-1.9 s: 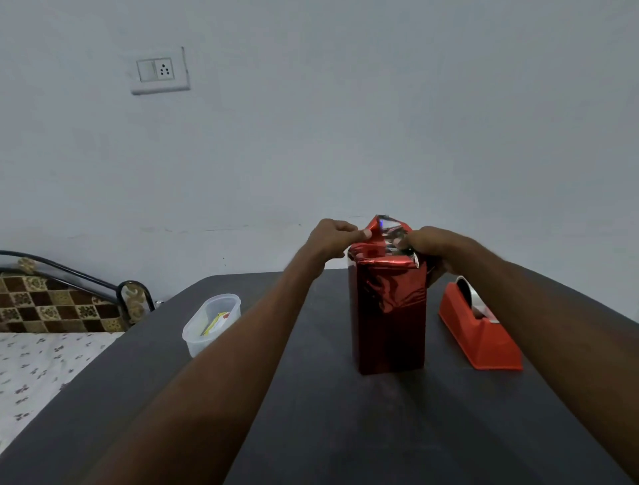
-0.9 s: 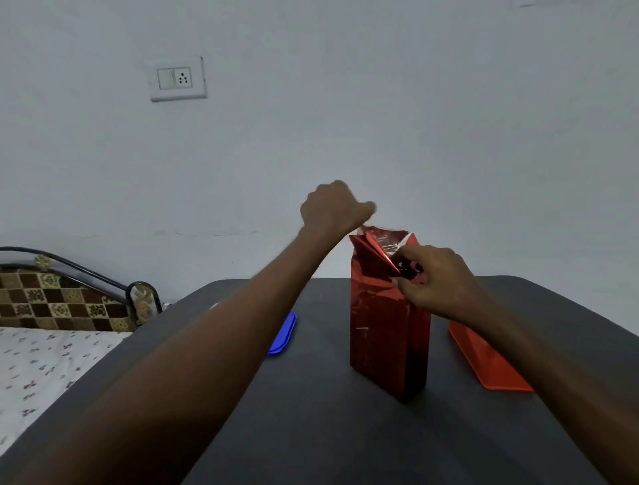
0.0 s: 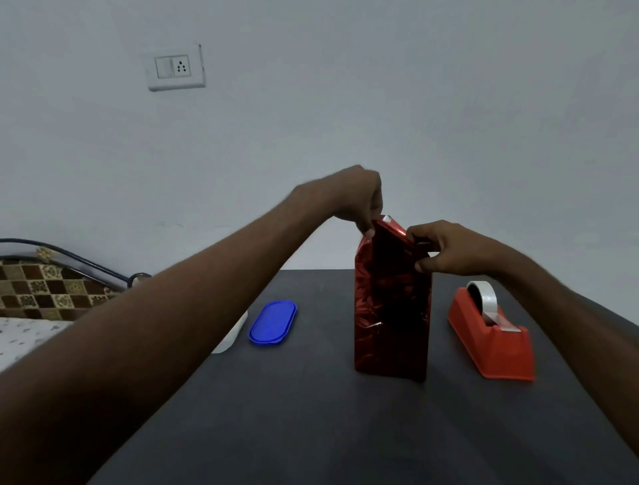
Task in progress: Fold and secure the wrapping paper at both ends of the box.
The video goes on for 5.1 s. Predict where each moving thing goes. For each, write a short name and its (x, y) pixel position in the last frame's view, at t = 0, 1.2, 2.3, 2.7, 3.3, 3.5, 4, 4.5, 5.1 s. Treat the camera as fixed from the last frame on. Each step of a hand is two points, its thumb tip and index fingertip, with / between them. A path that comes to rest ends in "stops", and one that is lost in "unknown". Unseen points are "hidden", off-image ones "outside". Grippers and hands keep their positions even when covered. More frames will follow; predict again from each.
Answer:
left hand: (371, 236)/(368, 222) (363, 250)/(367, 251) (373, 254)/(372, 246) (372, 255)/(383, 248) (390, 251)/(392, 246) (390, 253)/(391, 246) (396, 257)/(395, 243) stops
right hand: (418, 268)/(411, 260) (403, 228)/(403, 249) (392, 280)/(386, 267) (409, 261)/(410, 241) (411, 247)/(414, 254) (412, 248)/(415, 258) (415, 249)/(415, 256) (456, 267)/(447, 275) (485, 309)/(504, 310)

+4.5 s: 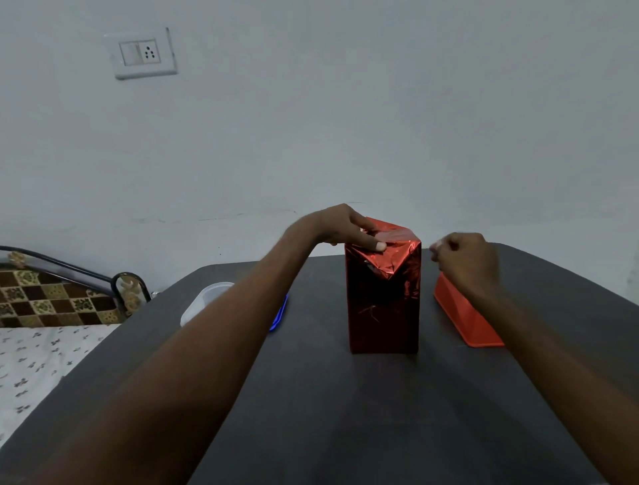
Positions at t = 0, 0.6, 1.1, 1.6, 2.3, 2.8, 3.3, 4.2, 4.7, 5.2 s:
piece of clear tape: hidden hidden hidden (498, 316) (478, 282) (387, 223) (386, 235) (387, 236) hidden hidden
left hand: (384, 243)/(381, 226) (382, 242)/(382, 227) (384, 242)/(382, 227) (382, 242)/(381, 228) (382, 243)/(381, 228) (381, 246)/(381, 229) (383, 246)/(382, 231) (388, 246)/(381, 232) (368, 204)/(373, 230) (386, 211)/(392, 193)
right hand: (441, 244)/(433, 253) (470, 284)/(488, 283) (494, 282)/(498, 286) (508, 316)/(500, 324) (481, 281)/(477, 290) (386, 220)/(400, 228) (389, 230)/(417, 234) (393, 231)/(392, 239) (402, 251)/(383, 231) (398, 230)/(387, 223)

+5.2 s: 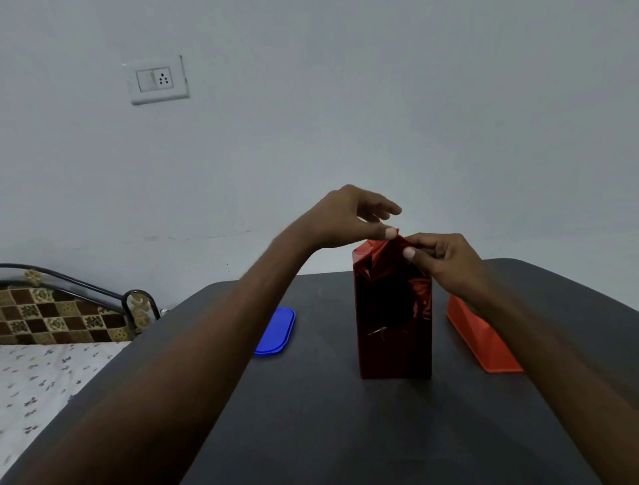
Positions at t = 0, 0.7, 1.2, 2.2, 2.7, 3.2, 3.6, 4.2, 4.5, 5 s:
left hand: (393, 232)/(399, 213) (396, 205)/(391, 209) (390, 225)/(385, 226) (399, 218)/(381, 215) (389, 226)/(379, 224) (398, 222)/(392, 221) (406, 214)/(394, 216) (382, 207)/(385, 203) (364, 210)/(368, 210) (370, 237)/(371, 232)
right hand: (406, 250)/(394, 243) (411, 244)/(399, 243) (411, 240)/(401, 247) (412, 240)/(400, 244) (412, 241)/(401, 246) (413, 239)/(402, 248) (412, 237)/(401, 245) (392, 230)/(388, 223) (388, 220)/(386, 218) (386, 217)/(382, 217)

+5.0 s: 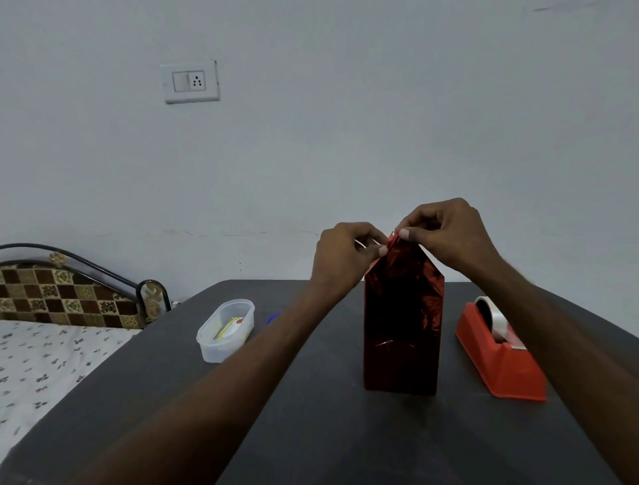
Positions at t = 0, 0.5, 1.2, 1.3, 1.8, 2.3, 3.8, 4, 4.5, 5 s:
left hand: (385, 248)/(386, 244) (393, 244)/(390, 243) (392, 238)/(387, 246) (391, 237)/(386, 245) (390, 237)/(387, 244) (386, 250)/(387, 252) (391, 259)/(379, 242) (384, 262)/(375, 248) (413, 283)/(405, 268) (426, 294)/(406, 260)
right hand: (402, 230)/(399, 229) (400, 231)/(397, 232) (417, 248)/(423, 254) (417, 249)/(423, 254) (415, 246)/(418, 252) (410, 257)/(413, 260) (407, 261)/(412, 257) (407, 264)/(412, 260) (409, 264)/(413, 258) (467, 280)/(466, 293)

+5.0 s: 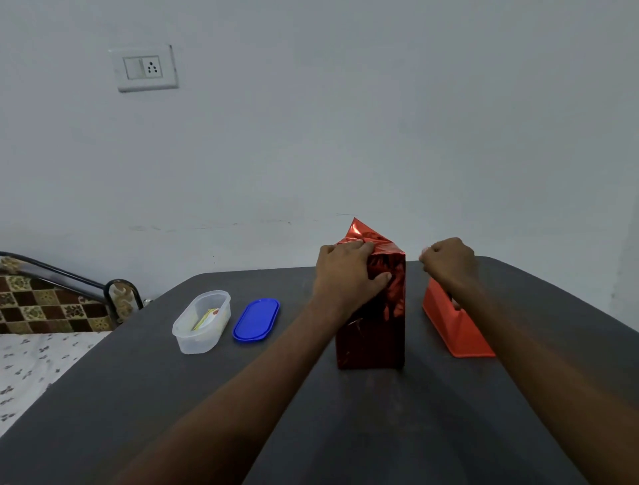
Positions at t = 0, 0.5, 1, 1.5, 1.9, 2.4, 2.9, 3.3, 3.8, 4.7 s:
piece of clear tape: hidden hidden hidden (481, 328) (468, 303) (382, 241) (381, 248) (383, 247) stops
right hand: (428, 255)/(427, 267) (477, 303)/(484, 297) (473, 293)/(476, 295) (486, 328)/(482, 335) (465, 298)/(465, 310) (386, 242)/(399, 247) (383, 248)/(394, 253) (377, 241)/(390, 248) (390, 248)/(385, 253) (472, 304)/(480, 297)

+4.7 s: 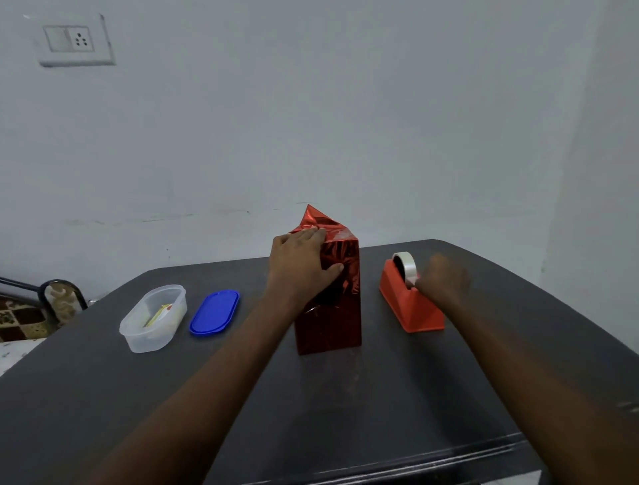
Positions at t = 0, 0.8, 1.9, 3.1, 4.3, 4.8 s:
piece of clear tape: hidden (429, 304) (315, 197) (301, 235) (304, 230) (299, 234)
left hand: (342, 259)/(322, 222) (344, 261)/(322, 225) (353, 266)/(322, 224) (350, 277)/(323, 225) stops
right hand: (422, 282)/(429, 275) (433, 304)/(429, 311) (312, 195)/(320, 199) (297, 238)/(286, 211) (303, 232)/(298, 231) (294, 237)/(292, 233)

